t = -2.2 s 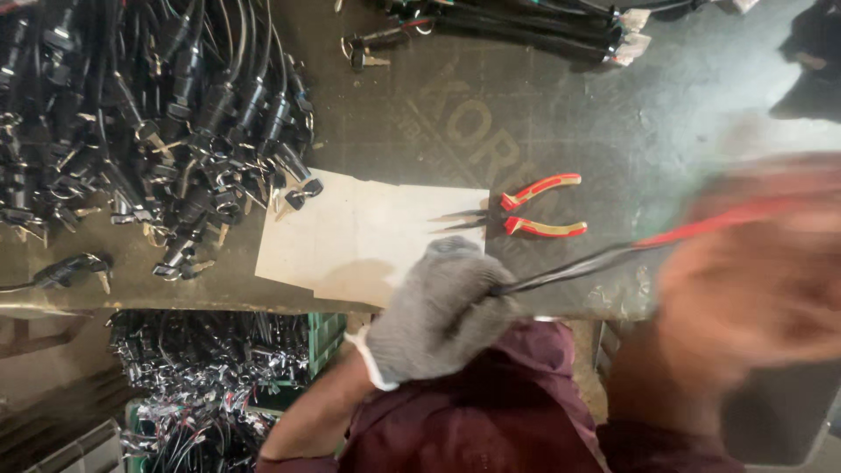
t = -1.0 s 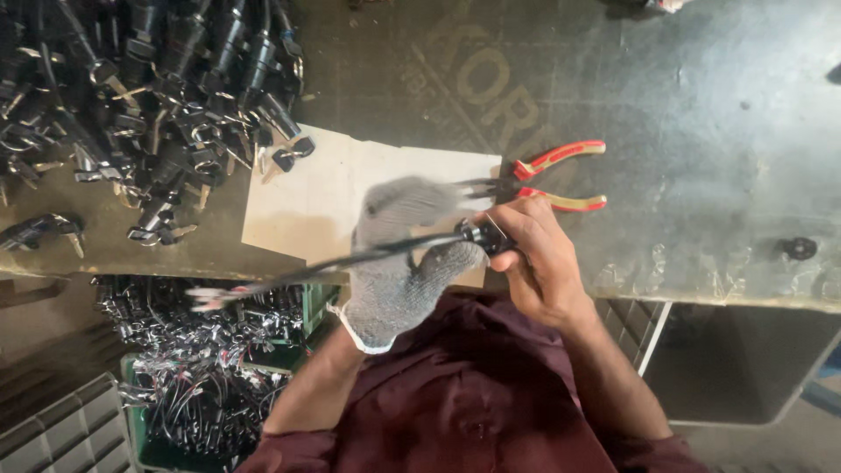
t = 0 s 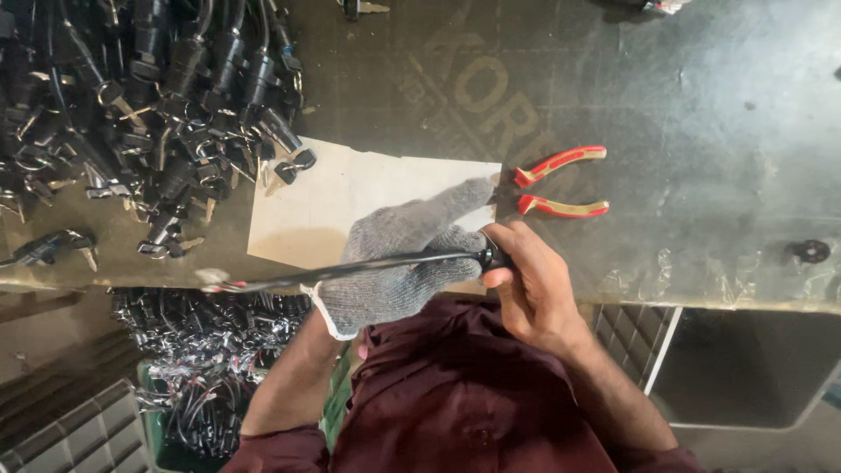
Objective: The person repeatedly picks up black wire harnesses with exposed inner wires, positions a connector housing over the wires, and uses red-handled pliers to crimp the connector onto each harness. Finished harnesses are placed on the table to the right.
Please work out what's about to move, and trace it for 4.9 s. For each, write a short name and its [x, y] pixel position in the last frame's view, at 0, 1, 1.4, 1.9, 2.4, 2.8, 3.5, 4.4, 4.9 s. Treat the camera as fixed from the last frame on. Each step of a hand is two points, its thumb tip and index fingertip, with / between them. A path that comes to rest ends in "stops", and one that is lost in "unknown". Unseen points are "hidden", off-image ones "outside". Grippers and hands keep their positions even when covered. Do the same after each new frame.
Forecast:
red-handled needle-nose pliers: [526, 189] [526, 189] [526, 189] [526, 189] [600, 192] [511, 267] [502, 267] [492, 278] [499, 226]
black key-switch wire harness: [381, 264] [345, 246] [351, 337] [415, 134] [481, 131] [590, 168] [564, 160] [598, 221] [399, 246]
left hand: [461, 266]/[468, 192] [468, 291]/[476, 241] [460, 329]/[472, 297] [442, 220]/[474, 203] [446, 261]/[476, 232] [454, 277]/[474, 241] [480, 299]/[454, 233] [486, 349]/[499, 254] [426, 241]/[392, 169]
right hand: [483, 268]/[488, 231] [476, 268]/[465, 271] [473, 321]/[448, 320] [458, 289]/[491, 208] [567, 226]/[567, 192] [497, 264]/[503, 237] [481, 268]/[497, 247] [473, 263]/[495, 249] [477, 243]/[512, 204]

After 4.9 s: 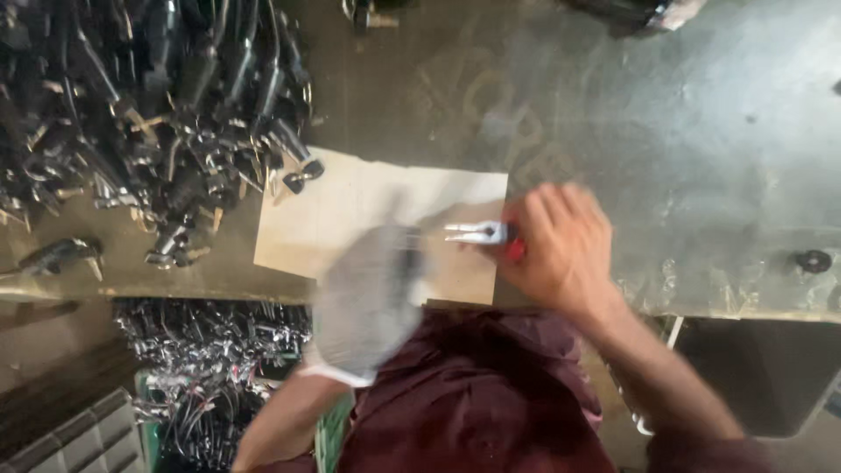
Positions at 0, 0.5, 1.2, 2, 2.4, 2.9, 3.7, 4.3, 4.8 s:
red-handled needle-nose pliers: [507, 236] [530, 195] stops
black key-switch wire harness: hidden hidden [510, 189] [369, 253] [626, 363] [489, 236] [350, 282] [346, 231] [331, 231]
left hand: [434, 251]/[400, 180] [394, 174]/[353, 100] [504, 301]/[512, 275] [457, 302]/[481, 297] [590, 393]/[578, 327] [476, 273]/[506, 277] [492, 294]/[479, 258] [476, 266]/[445, 205] [478, 289]/[490, 254]

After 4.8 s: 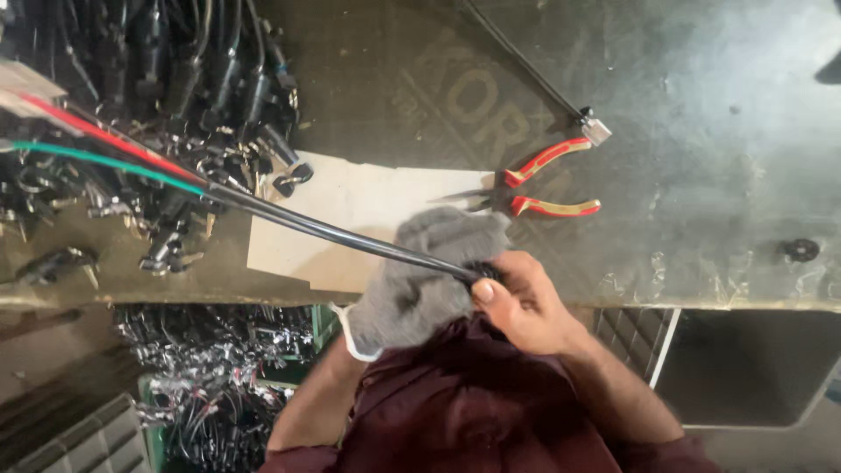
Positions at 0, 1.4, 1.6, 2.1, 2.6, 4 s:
red-handled needle-nose pliers: [516, 192] [581, 238] [500, 257] [501, 264] [513, 273] [524, 170]
black key-switch wire harness: [322, 233] [550, 124] [583, 162] [527, 137] [560, 149] hidden
black key-switch wire harness: [518, 55] [518, 55] [518, 55] [518, 55] [518, 55] [525, 23]
left hand: [469, 286]/[480, 251] [441, 286]/[469, 247] [441, 292]/[455, 226] [476, 315]/[449, 237] [489, 314]/[452, 248] [267, 165]/[136, 139]
right hand: [475, 273]/[454, 261] [520, 241]/[517, 215] [486, 255]/[497, 228] [500, 260]/[497, 234] [485, 259]/[509, 244] [491, 47]/outside

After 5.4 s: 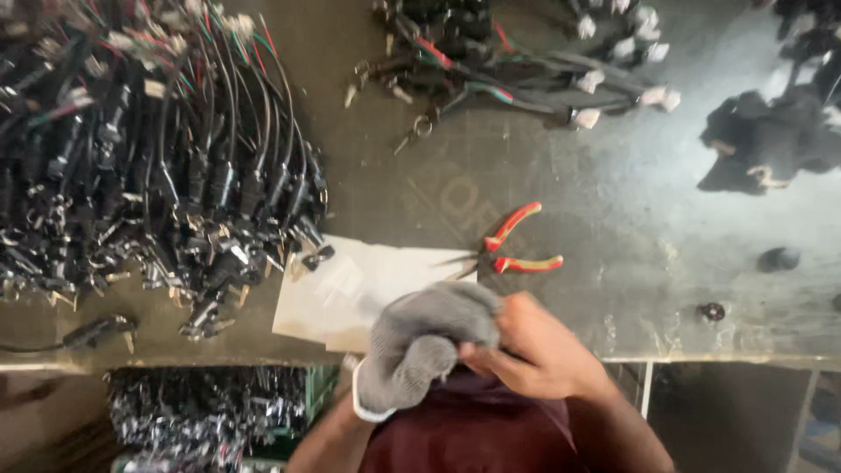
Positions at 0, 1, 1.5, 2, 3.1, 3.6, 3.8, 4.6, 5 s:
red-handled needle-nose pliers: [498, 254] [498, 254] [498, 254] [498, 254] [498, 254] [498, 254] [498, 254] [511, 257] [487, 288]
black key-switch wire harness: [480, 344] [562, 426] [484, 364] [376, 274] [363, 232] [343, 240] [333, 268] [452, 164] [510, 169]
left hand: [429, 347]/[450, 339] [571, 445]/[552, 400] [478, 347]/[498, 377] [448, 287]/[442, 266] [457, 280]/[438, 237] [456, 310]/[472, 271] [453, 316]/[459, 292] [436, 274]/[447, 256] [438, 297]/[440, 249]
right hand: [459, 339]/[452, 303] [740, 354]/[677, 428] [703, 220]/[613, 237] [477, 301]/[478, 263] [470, 282]/[462, 279] [455, 310]/[455, 317] [455, 319]/[449, 326] [503, 281]/[518, 252] [484, 287]/[471, 257]

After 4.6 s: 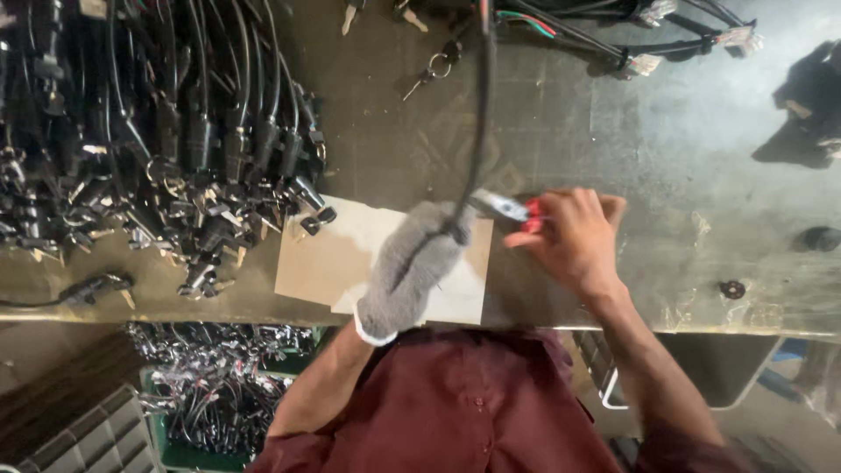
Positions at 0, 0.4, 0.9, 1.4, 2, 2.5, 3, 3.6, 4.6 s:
red-handled needle-nose pliers: [528, 214] [504, 259] [505, 259] [500, 260] [517, 277] [516, 278] [502, 270] [491, 229] [519, 189]
black key-switch wire harness: [480, 131] [547, 151] [560, 160] [512, 164] [559, 172] [585, 167] [620, 224] [400, 252] hidden
left hand: [449, 245]/[461, 222] [452, 281]/[455, 218] [450, 277]/[456, 217] [477, 294]/[444, 224] [486, 297]/[457, 235] [468, 277]/[461, 236] [485, 340]/[505, 265] [420, 251]/[406, 201] [424, 210]/[410, 172]
right hand: [516, 238]/[535, 206] [497, 251]/[487, 221] [492, 252]/[503, 236] [485, 269]/[496, 238] [505, 282]/[517, 254] [491, 277]/[516, 265] [453, 269]/[493, 260] [465, 241]/[494, 215] [552, 75]/[567, 26]

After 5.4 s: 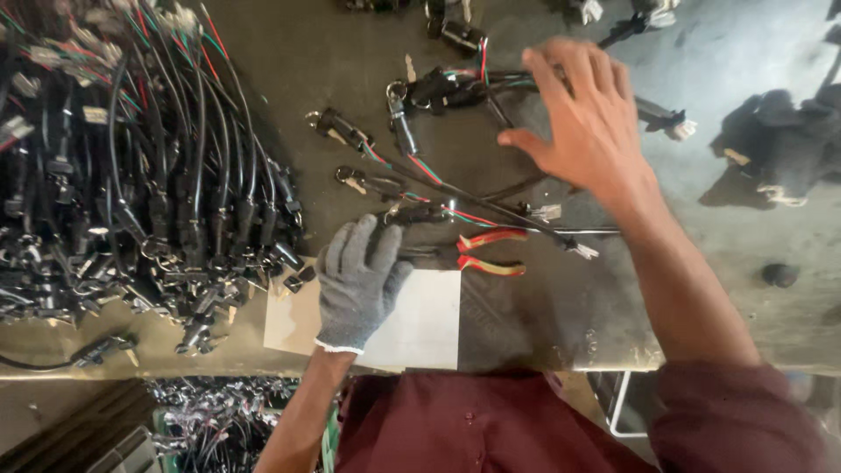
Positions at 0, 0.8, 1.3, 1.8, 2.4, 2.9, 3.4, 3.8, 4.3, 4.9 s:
black key-switch wire harness: [506, 217] [490, 212] [501, 240] [441, 332] [500, 357] [520, 343] [436, 243] [349, 272] [329, 236] [342, 245]
bunch of black key-switch wire harnesses: [519, 125] [488, 168] [469, 197] stops
left hand: [410, 263]/[396, 226] [452, 254]/[424, 211] [467, 322]/[481, 317] [429, 308]/[451, 292] [489, 393]/[490, 355] [501, 380]/[489, 339] [412, 296]/[428, 308] [430, 316]/[416, 278] [448, 310]/[419, 283] [443, 318]/[431, 282]
right hand: [509, 145]/[526, 83] [491, 182]/[464, 162] [500, 257]/[475, 238] [448, 365]/[440, 342] [488, 419]/[475, 388] [704, 343]/[605, 370] [511, 221]/[463, 210] [450, 301]/[458, 256] [463, 302]/[452, 273] [450, 312]/[450, 274]

